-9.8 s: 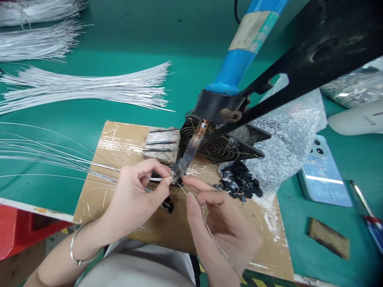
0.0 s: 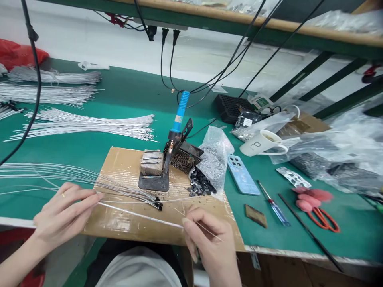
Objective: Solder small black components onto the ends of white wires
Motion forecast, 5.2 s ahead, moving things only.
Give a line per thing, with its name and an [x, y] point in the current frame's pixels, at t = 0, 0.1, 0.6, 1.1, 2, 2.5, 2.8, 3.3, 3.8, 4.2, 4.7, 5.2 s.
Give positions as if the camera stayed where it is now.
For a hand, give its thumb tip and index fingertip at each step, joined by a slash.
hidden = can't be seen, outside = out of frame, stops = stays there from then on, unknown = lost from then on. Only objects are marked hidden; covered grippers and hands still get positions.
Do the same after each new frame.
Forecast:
thin solder wire: [200, 225] [200, 223] [197, 213] [194, 219] [183, 223] [182, 214] [182, 211] [180, 211] [188, 197] [187, 202] [179, 198] [180, 198]
pair of white wires: [105, 205] [104, 204] [104, 210] [91, 174] [96, 189] [104, 184] [102, 185] [100, 185] [103, 181] [106, 180] stops
left hand: [89, 193]/[103, 196] [90, 194]/[105, 196] [89, 202]/[98, 208] [82, 154]/[65, 171] [143, 194]/[144, 197] [155, 204]/[166, 203] [158, 201]/[161, 209] [158, 205]/[160, 211] [158, 195]/[156, 206] [159, 192]/[158, 200] [159, 190]/[157, 200] [158, 192]/[156, 202]
right hand: [182, 216]/[185, 237] [183, 210]/[186, 228] [184, 206]/[185, 221] [181, 212]/[184, 227] [165, 208]/[167, 219] [165, 203]/[167, 213] [164, 199]/[166, 210] [166, 203]/[166, 212] [194, 193]/[176, 199] [178, 192]/[169, 199] [166, 191]/[161, 192] [164, 190]/[162, 198]

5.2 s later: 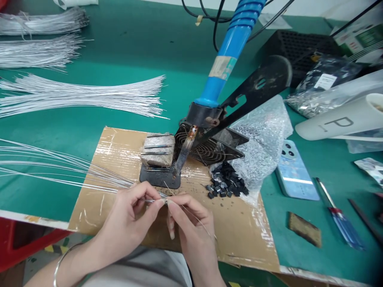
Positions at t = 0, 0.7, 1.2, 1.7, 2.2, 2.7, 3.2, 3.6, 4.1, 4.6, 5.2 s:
pair of white wires: [84, 186] [83, 184] [83, 186] [83, 189] [83, 194] [83, 192] [84, 191] [84, 186] [84, 189] stops
right hand: [169, 201]/[166, 207] [173, 203]/[168, 210] [174, 201]/[169, 208] [174, 201]/[169, 204] [172, 202]/[167, 199] [171, 202]/[167, 204] [173, 203]/[171, 213] [174, 203]/[170, 209] [174, 202]/[170, 205] [174, 203]/[171, 212] [176, 204]/[171, 210]

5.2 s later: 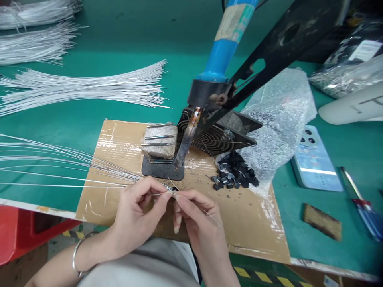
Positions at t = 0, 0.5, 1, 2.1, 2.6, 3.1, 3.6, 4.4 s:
thin solder wire: [197, 206] [199, 212] [235, 210] [208, 202] [203, 206] [201, 203] [207, 205] [200, 211]
pair of white wires: [84, 184] [86, 187] [85, 188] [91, 179] [91, 177] stops
small black component: hidden hidden hidden [173, 188] [171, 187] [172, 186] [170, 181] [171, 179]
left hand: [164, 192]/[166, 202] [165, 189]/[165, 200] [161, 187]/[163, 193] [166, 187]/[168, 196] [164, 187]/[167, 197] [168, 188]/[170, 197] [168, 182]/[167, 188] [167, 177]/[167, 183]
right hand: [178, 196]/[174, 201] [181, 195]/[173, 195] [216, 185]/[216, 187] [181, 185]/[178, 184] [176, 188]/[172, 184] [178, 186]/[173, 183] [202, 191]/[195, 196] [189, 193]/[189, 206]

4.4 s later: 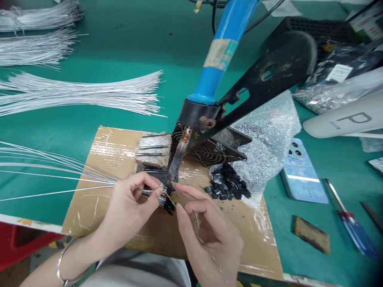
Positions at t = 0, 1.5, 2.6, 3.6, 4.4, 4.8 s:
thin solder wire: [193, 226] [200, 219] [200, 219] stops
small black component: [164, 191] [166, 181] stops
left hand: [160, 188]/[159, 195] [161, 182]/[161, 187] stops
right hand: [181, 206]/[181, 220] [184, 193]/[186, 211] [183, 194]/[185, 211] [180, 196]/[184, 210] stops

